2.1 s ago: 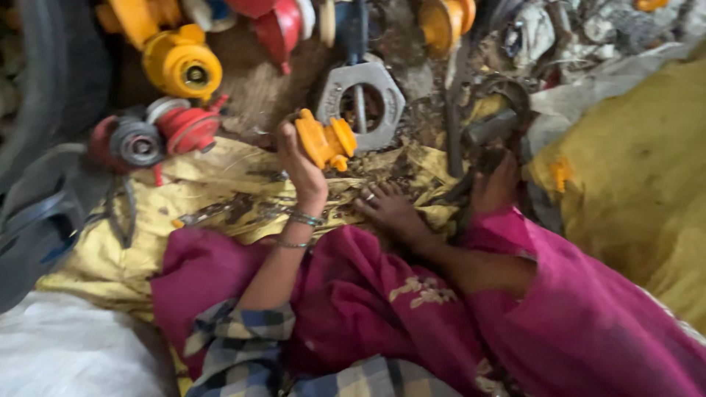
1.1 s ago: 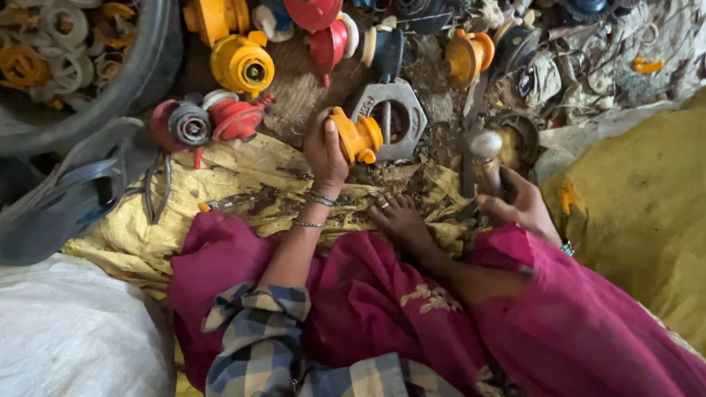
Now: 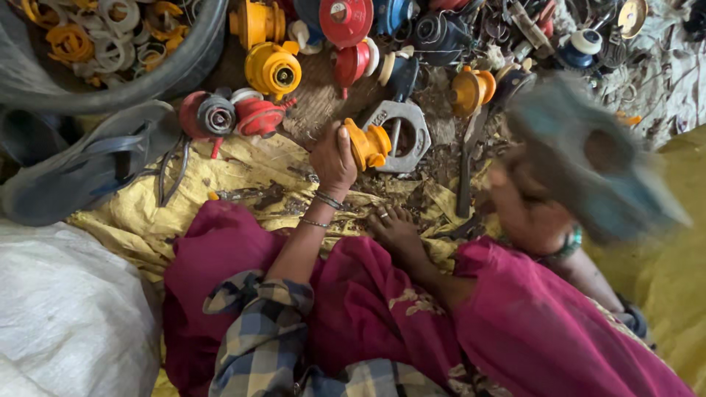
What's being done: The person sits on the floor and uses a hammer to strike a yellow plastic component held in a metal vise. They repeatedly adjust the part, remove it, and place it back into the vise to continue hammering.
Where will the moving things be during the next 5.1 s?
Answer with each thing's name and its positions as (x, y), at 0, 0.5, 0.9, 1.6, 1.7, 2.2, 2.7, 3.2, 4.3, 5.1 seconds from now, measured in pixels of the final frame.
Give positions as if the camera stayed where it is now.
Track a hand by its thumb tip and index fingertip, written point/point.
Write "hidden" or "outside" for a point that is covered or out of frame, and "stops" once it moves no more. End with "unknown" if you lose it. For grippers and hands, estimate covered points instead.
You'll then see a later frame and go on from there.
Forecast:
yellow gas regulator: (367, 144) (369, 143) (366, 144) (371, 141) (366, 145) (373, 144) (366, 147) (364, 146) (349, 140) (349, 143)
hammer with wooden handle: (593, 160) (520, 114) (417, 147) (411, 140) (440, 127) (411, 144) (449, 145) (578, 159) (604, 120) (478, 137)
left hand: (345, 130)/(346, 125) (345, 130)/(343, 121) (344, 130)/(344, 121) (349, 129)/(346, 121) (343, 128)/(343, 123) (355, 133)/(348, 122) (340, 132)/(342, 127) (341, 133)/(338, 130) (322, 126)/(326, 132) (322, 116)/(334, 139)
right hand: (490, 173)/(491, 165) (474, 164)/(480, 166) (418, 169)/(433, 158) (418, 173)/(434, 150) (438, 175)/(459, 157) (414, 174)/(431, 155) (420, 170)/(430, 156) (467, 167)/(475, 154) (505, 155)/(507, 149) (417, 202)/(425, 176)

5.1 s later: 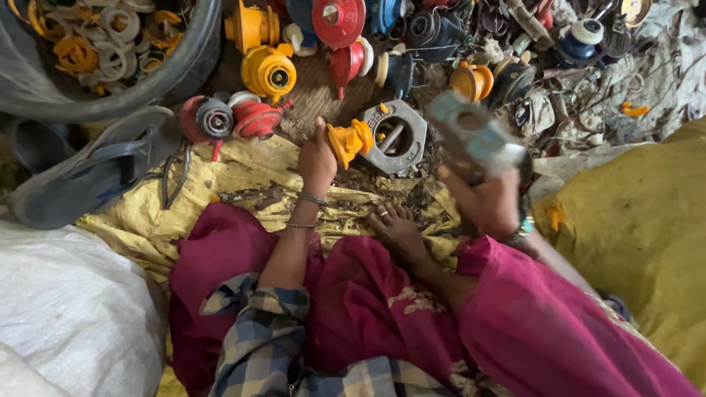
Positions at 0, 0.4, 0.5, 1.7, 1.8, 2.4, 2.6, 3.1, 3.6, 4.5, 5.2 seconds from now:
hammer with wooden handle: (475, 132) (389, 138) (393, 139) (401, 134) (478, 125) (483, 108) (643, 153) (483, 108) (405, 127) (628, 165) (482, 142)
left hand: (320, 117)/(334, 140) (323, 117)/(328, 133) (329, 118)/(323, 119) (322, 124)/(332, 137) (323, 126)/(333, 136) (321, 119)/(329, 131) (319, 123)/(329, 132) (323, 122)/(330, 130) (333, 123)/(337, 128) (332, 110)/(339, 141) (334, 115)/(336, 136)
right hand: (416, 199)/(424, 174) (404, 187)/(414, 167) (409, 178)/(421, 160) (410, 169)/(424, 152) (444, 174)/(452, 170) (462, 161)/(475, 146) (500, 166)/(504, 149) (460, 164)/(470, 150) (404, 167)/(424, 151) (516, 180)/(516, 172) (430, 170)/(438, 165)

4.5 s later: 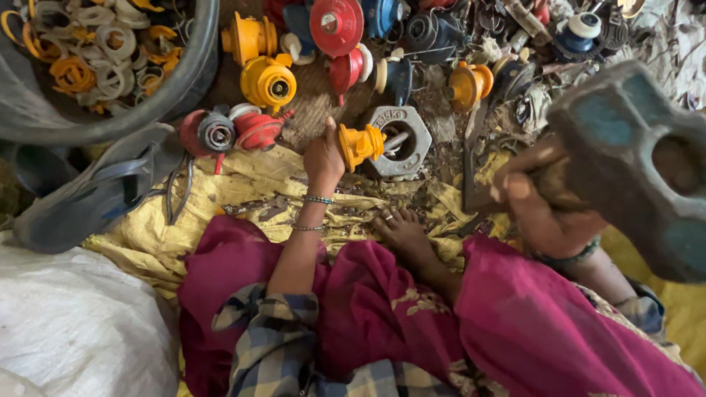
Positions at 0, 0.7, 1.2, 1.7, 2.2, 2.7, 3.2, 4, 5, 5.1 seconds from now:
yellow gas regulator: (360, 146) (361, 146) (360, 148) (354, 151) (345, 165) (349, 154) (363, 157) stops
hammer with wooden handle: (640, 165) (486, 143) (616, 169) (425, 154) (422, 159) (430, 158) (469, 156) (504, 161) (483, 125) (554, 139)
left hand: (332, 116)/(340, 145) (334, 121)/(337, 141) (332, 122)/(335, 149) (325, 128)/(332, 137) (311, 130)/(330, 136) (310, 124)/(331, 131) (339, 138)/(348, 139) (343, 144)/(350, 143) stops
right hand: (525, 184)/(525, 175) (434, 173)/(442, 167) (501, 177)/(508, 160) (433, 192)/(447, 178) (411, 208)/(420, 187) (379, 243)/(373, 224) (379, 242)/(376, 221) (379, 243)/(376, 220) (384, 227)/(381, 208) (374, 244)/(371, 221)

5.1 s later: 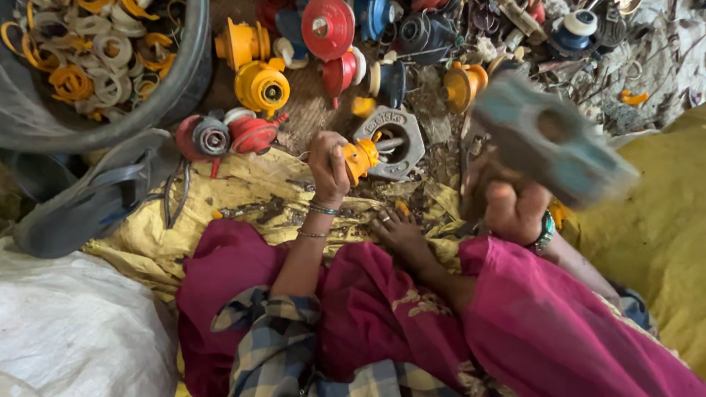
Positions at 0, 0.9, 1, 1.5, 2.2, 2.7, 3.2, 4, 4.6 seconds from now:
yellow gas regulator: (359, 158) (346, 155) (345, 157) (355, 164) (358, 162) (355, 161) (354, 161) (340, 158) (366, 182)
hammer with wooden handle: (552, 138) (403, 162) (416, 162) (444, 162) (442, 162) (480, 172) (444, 155) (418, 159) (458, 156)
left hand: (338, 147)/(343, 146) (319, 140)/(330, 142) (317, 139)/(329, 142) (315, 151)/(336, 150) (332, 138)/(341, 145) (328, 142)/(336, 149) (325, 142)/(334, 148) (296, 126)/(309, 145) (378, 145)/(364, 157)
right hand: (373, 245)/(369, 222) (412, 211)/(415, 187) (394, 233)/(382, 210) (376, 247)/(372, 226) (382, 238)/(373, 221) (381, 240)/(375, 221) (378, 241)/(373, 220) (421, 206)/(420, 192) (382, 241)/(374, 221)

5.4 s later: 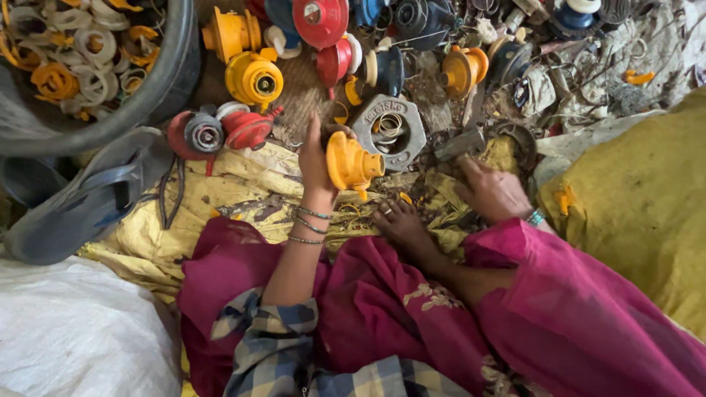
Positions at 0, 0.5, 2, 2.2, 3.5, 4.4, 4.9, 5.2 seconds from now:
yellow gas regulator: (352, 164) (356, 184) (343, 181) stops
curved yellow plastic piece: (352, 92) (352, 92) (352, 92) (352, 92) (352, 92) (351, 82) (331, 141) (339, 215)
left hand: (308, 115)/(341, 132) (362, 133)/(352, 162) outside (321, 93)/(322, 82) (329, 115)/(331, 114) (347, 101)/(354, 92) (316, 123)/(329, 120) (356, 203)/(352, 200)
right hand: (431, 193)/(437, 167) (411, 157)/(409, 128) (433, 176)/(434, 169) (430, 187)/(435, 174) (406, 206)/(401, 192) (417, 197)/(412, 199) (417, 248)/(413, 232) (420, 223)/(417, 221)

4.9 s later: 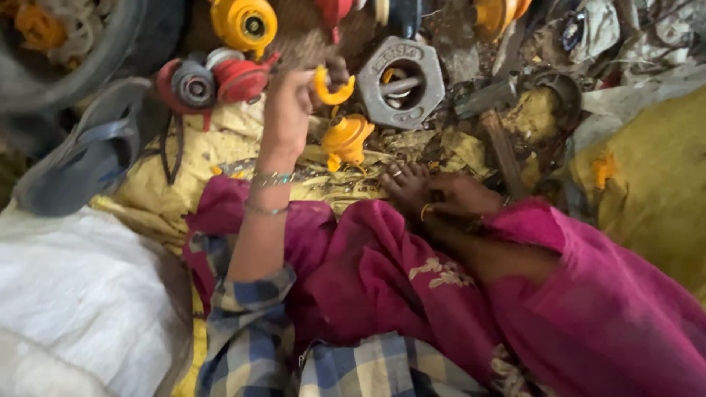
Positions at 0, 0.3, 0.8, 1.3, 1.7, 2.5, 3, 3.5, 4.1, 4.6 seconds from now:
curved yellow plastic piece: (332, 94) (342, 176) hidden hidden hidden hidden hidden (256, 151) (389, 155) (366, 141)
bunch of small yellow plastic fragments: hidden (440, 183) (465, 149) hidden hidden hidden (472, 156) (456, 161) (453, 140) (436, 146)
left hand: (316, 73)/(331, 69) (362, 164)/(359, 159) (365, 178)/(364, 176) (381, 239)/(378, 238) (381, 217)/(376, 219) (222, 169)/(213, 168) (214, 151)/(208, 153) (289, 144)/(285, 137) (383, 119)/(395, 129) (399, 131)/(400, 132)
right hand: (431, 211)/(428, 194) (435, 186)/(432, 183) (406, 176)/(400, 159) (387, 181)/(386, 176) (388, 180)/(387, 175) (395, 184)/(389, 171) (396, 190)/(392, 175) (410, 181)/(404, 158) (500, 96)/(440, 113) (484, 105)/(418, 116)

